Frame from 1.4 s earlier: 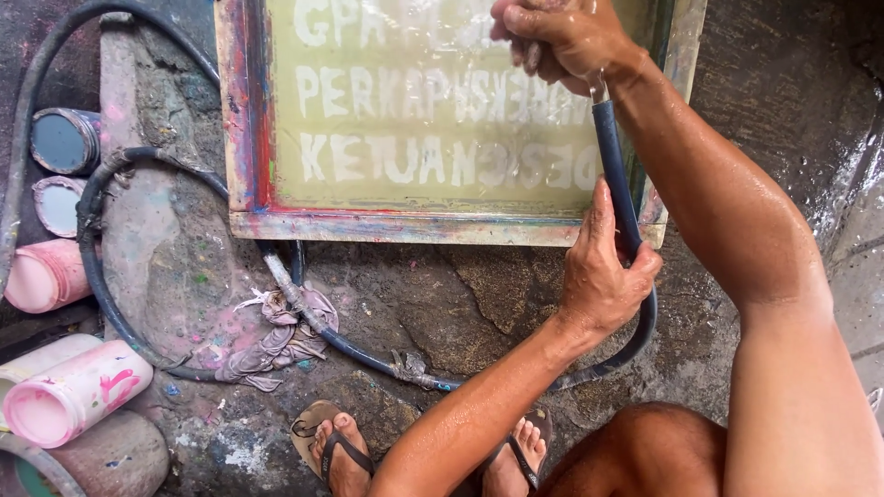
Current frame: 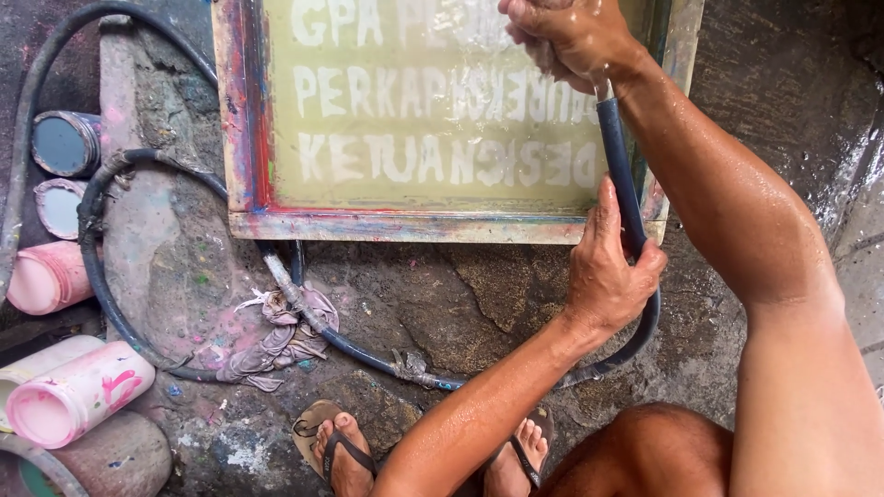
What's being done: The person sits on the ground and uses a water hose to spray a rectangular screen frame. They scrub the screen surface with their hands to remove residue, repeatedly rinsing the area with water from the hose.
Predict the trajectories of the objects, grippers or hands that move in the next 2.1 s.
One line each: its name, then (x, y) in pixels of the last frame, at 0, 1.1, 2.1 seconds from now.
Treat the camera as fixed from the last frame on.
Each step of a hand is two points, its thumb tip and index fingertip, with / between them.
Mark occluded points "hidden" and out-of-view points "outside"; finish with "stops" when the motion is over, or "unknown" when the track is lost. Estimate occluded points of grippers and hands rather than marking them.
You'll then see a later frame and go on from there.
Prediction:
left hand: (650, 245)/(605, 178) (650, 244)/(601, 176) (600, 215)/(560, 136)
right hand: (510, 11)/(512, 26) (507, 4)/(512, 44) outside/(640, 28)

